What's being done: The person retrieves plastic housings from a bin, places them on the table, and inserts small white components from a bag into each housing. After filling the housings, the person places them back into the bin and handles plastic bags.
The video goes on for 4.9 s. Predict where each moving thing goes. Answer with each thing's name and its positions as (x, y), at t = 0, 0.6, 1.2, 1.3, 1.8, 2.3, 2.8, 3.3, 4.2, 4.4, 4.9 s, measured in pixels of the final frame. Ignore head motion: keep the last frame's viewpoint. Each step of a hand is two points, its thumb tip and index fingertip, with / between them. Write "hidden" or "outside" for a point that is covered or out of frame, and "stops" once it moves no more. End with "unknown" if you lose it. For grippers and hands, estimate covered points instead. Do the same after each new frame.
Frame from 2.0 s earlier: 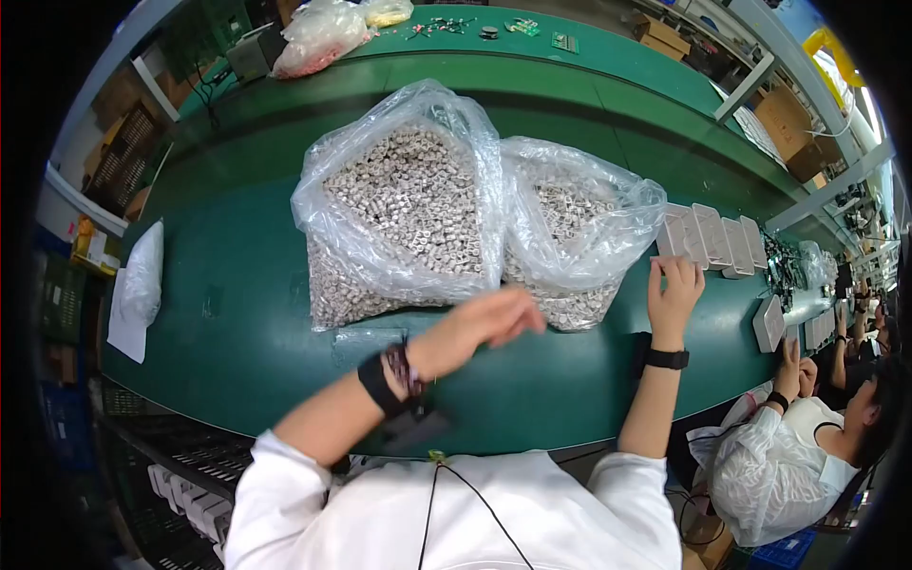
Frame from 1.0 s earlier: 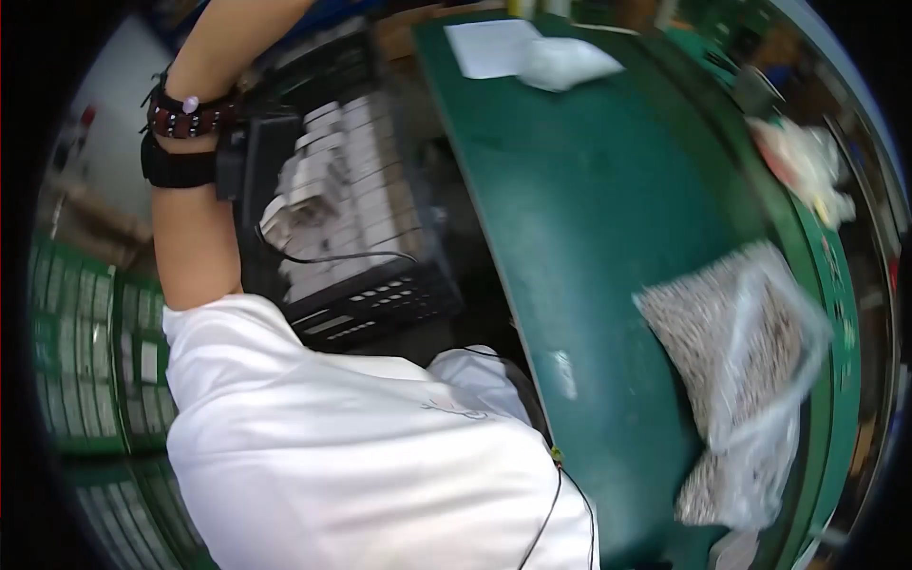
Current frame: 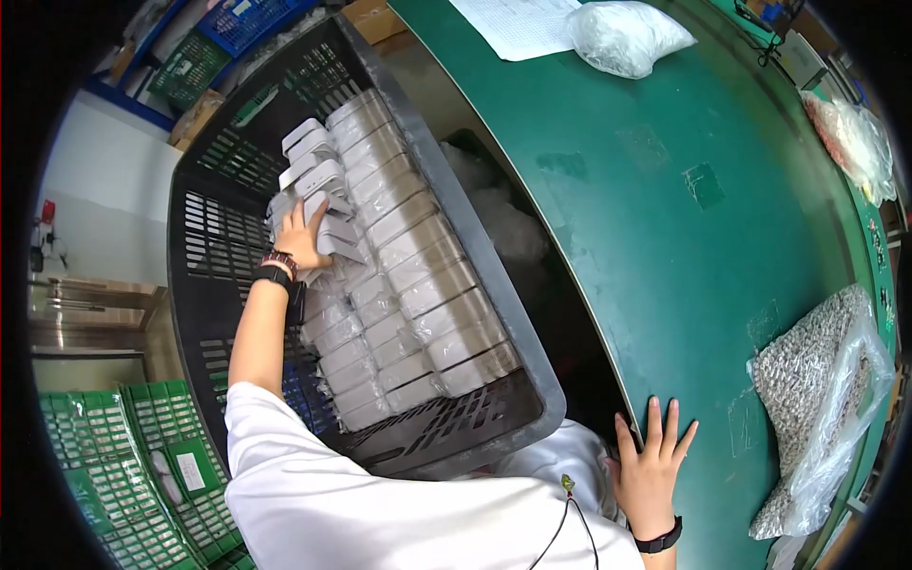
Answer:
white plastic housing: hidden (339, 235) (323, 239) (327, 237) (322, 236) (305, 194) hidden (789, 555) outside outside outside
white plastic housing: hidden hidden hidden hidden hidden (323, 320) (561, 521) (663, 548) (674, 501) (683, 496) (728, 521)
white plastic housing: hidden hidden hidden hidden hidden (343, 279) (799, 348) (718, 523) (756, 407) (746, 392) (724, 392)
left hand: (326, 266)/(325, 201) (342, 283)/(347, 253) (364, 286)/(354, 271) (365, 284)/(355, 270) (361, 280)/(352, 270) (318, 255)/(318, 248) (668, 385)/(729, 363) (708, 505)/(790, 475) (705, 453)/(712, 446) (704, 446)/(708, 435) (704, 374)/(722, 353)
right hand: (614, 463)/(622, 419) (614, 450)/(625, 418) (618, 442)/(627, 415) (619, 441)/(628, 414) (620, 439)/(627, 413) (615, 436)/(625, 410) (714, 545)/(759, 547) outside/(808, 543) (732, 557)/(766, 539) (636, 534)/(648, 522) (678, 550)/(697, 539)

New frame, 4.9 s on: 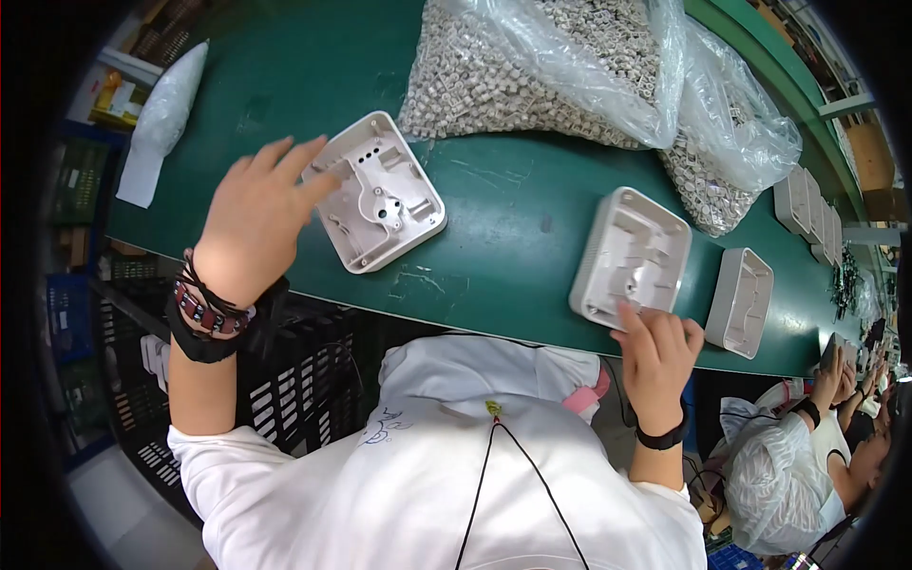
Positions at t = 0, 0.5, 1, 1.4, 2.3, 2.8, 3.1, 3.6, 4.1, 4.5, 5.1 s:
white plastic housing: (631, 259) (678, 275) (658, 273) (686, 270) stops
white plastic housing: (376, 192) (475, 227) (588, 255) (604, 242) stops
white plastic housing: hidden hidden hidden hidden (217, 372) (218, 392) (142, 405) (438, 307) (469, 223) (509, 201) (502, 211)
white plastic housing: hidden hidden hidden hidden (177, 396) (181, 389) (100, 394) (281, 493) (311, 246) (392, 192) (422, 172)
left hand: (319, 216)/(313, 186) (453, 311)/(469, 283) (547, 321)/(566, 310) (208, 177)/(183, 153) (200, 365)/(191, 364) (207, 398)/(198, 389) (135, 420)/(121, 409) (290, 450)/(285, 412) (300, 186)/(292, 178) (393, 127)/(394, 107) (73, 332)/(69, 330)
right hand: (619, 339)/(620, 312) (675, 328)/(720, 299) (633, 333)/(671, 304) (610, 311)/(636, 282) (390, 298)/(371, 282) (375, 308)/(353, 290) (363, 335)/(337, 314) (467, 383)/(539, 262) (422, 310)/(386, 266) (455, 284)/(423, 246) (390, 295)/(369, 258)

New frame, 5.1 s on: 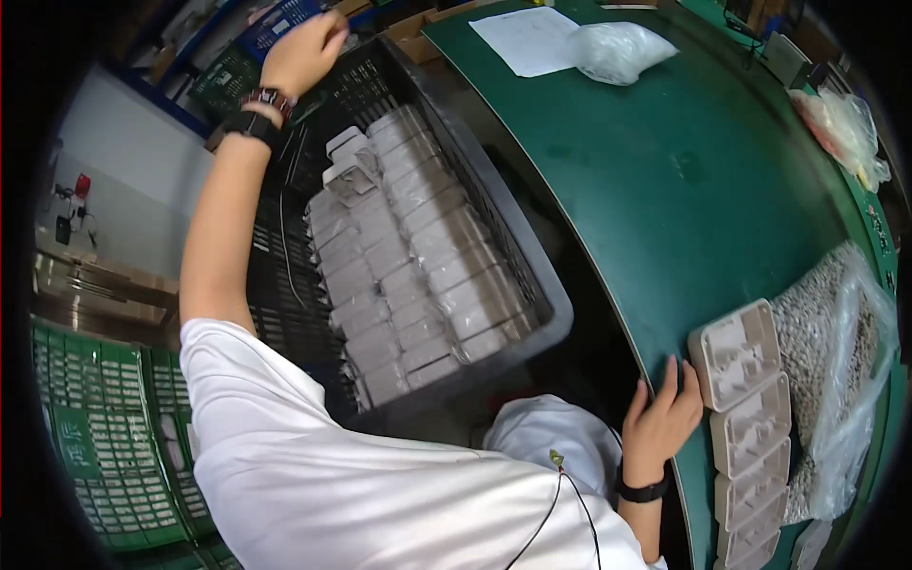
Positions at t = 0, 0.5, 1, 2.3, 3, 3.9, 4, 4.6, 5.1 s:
white plastic housing: (351, 177) (363, 173) (357, 182) (782, 266) (744, 295) (710, 290) (705, 279) stops
white plastic housing: hidden hidden (349, 151) (781, 444) (769, 487) (773, 457) (746, 489) (662, 180) (671, 205)
left hand: (348, 36)/(342, 30) (364, 192)/(349, 146) (356, 207)/(340, 169) (765, 351)/(794, 324) (739, 379)/(757, 366) (766, 371)/(802, 370) (753, 449)/(791, 443) (653, 138)/(651, 128) (495, 10)/outside
right hand: (648, 385)/(678, 358) (652, 399)/(678, 366) (643, 390)/(669, 358) (713, 466)/(794, 472) (769, 539)/(788, 517) (782, 518)/(792, 488) (746, 499)/(788, 463) (676, 450)/(709, 420) (663, 438)/(675, 428)

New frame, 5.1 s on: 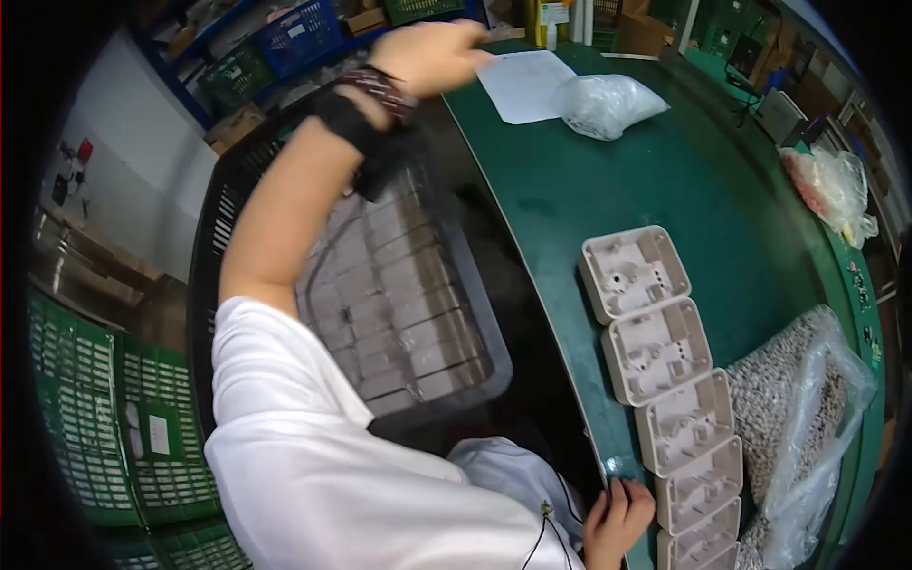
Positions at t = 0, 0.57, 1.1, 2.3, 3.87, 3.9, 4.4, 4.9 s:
white plastic housing: hidden (337, 179) (326, 212) (734, 269) (751, 299) stops
handful of small white components: hidden hidden hidden hidden hidden hidden (817, 397) (857, 397)
left hand: (488, 55)/(480, 35) (328, 195)/(318, 169) (311, 202)/(295, 210) (705, 237)/(672, 215) (605, 253)/(595, 212) (606, 255)/(595, 214) (609, 244)/(601, 212) (749, 388)/(767, 394)
right hand: (608, 492)/(620, 483) (607, 510)/(622, 491) (594, 504)/(610, 483) outside (779, 430)/(797, 405) (779, 430)/(798, 404) (804, 409)/(809, 403) (858, 387)/(852, 394)

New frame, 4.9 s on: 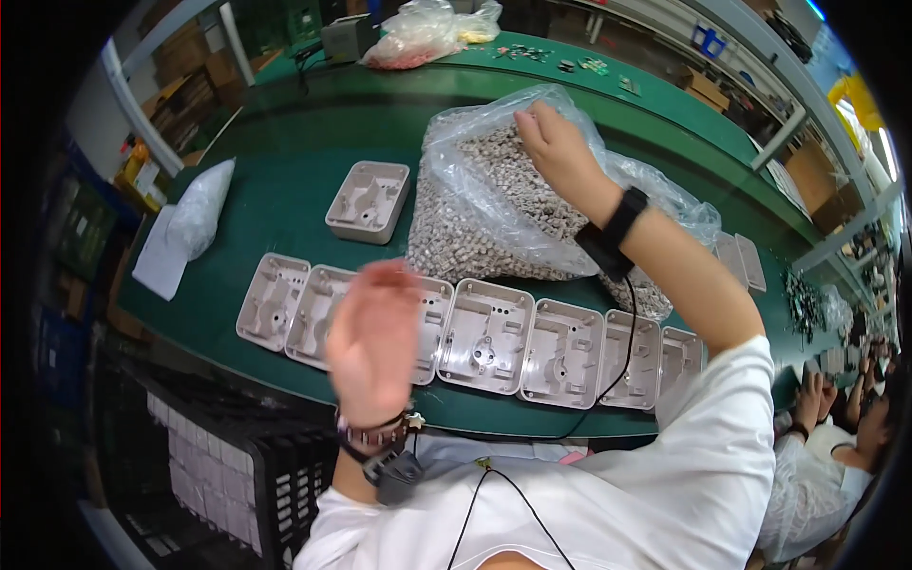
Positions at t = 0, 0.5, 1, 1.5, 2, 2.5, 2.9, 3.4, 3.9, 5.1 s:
handful of small white components: (532, 121) (575, 264) (599, 408) (615, 398) (587, 380) (554, 358) (523, 338) (618, 382) (612, 372) (577, 392)
small white plastic button piece: hidden hidden (649, 380) (650, 394) (656, 396) (683, 352) hidden hidden hidden hidden
small white plastic button piece: hidden hidden hidden hidden hidden hidden hidden hidden (616, 377) (657, 334)
left hand: (348, 288)/(373, 267) (562, 332)/(594, 337) (600, 357)/(617, 370) (645, 399)/(649, 384) (646, 408)/(652, 391) (580, 326)/(545, 336) (522, 294)/(508, 320) (595, 343)/(618, 360) (606, 337)/(628, 352) (624, 425)/(605, 394)
right hand: (516, 118)/(527, 126) (547, 422)/(558, 407) (635, 392)/(629, 379) (648, 409)/(657, 400) (658, 408)/(668, 389) (689, 354)/(697, 348) (679, 358)/(679, 352) (634, 388)/(625, 362) (626, 404)/(626, 386) (661, 342)/(666, 334)

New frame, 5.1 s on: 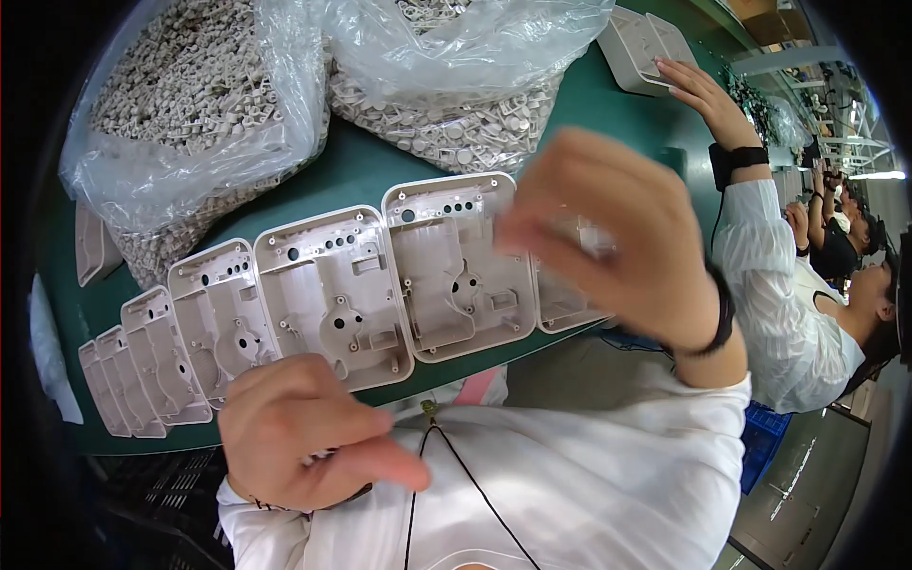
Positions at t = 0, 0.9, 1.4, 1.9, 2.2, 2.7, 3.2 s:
small white plastic button piece: (502, 228) (467, 201) hidden hidden hidden hidden hidden
small white plastic button piece: hidden hidden (249, 405) (244, 453) (290, 416) (276, 434) (339, 254)
left hand: (447, 466)/(385, 430) (165, 459)/(196, 420) (174, 449)/(253, 367) (195, 472)/(278, 407) (282, 446)/(297, 406) (288, 458)/(303, 452) (168, 424)/(187, 410)
right hand: (516, 240)/(521, 227) (493, 201)/(487, 197) (341, 428)/(295, 436) (285, 458)/(257, 488) (321, 426)/(279, 416) (322, 452)/(293, 469) (365, 266)/(357, 252)

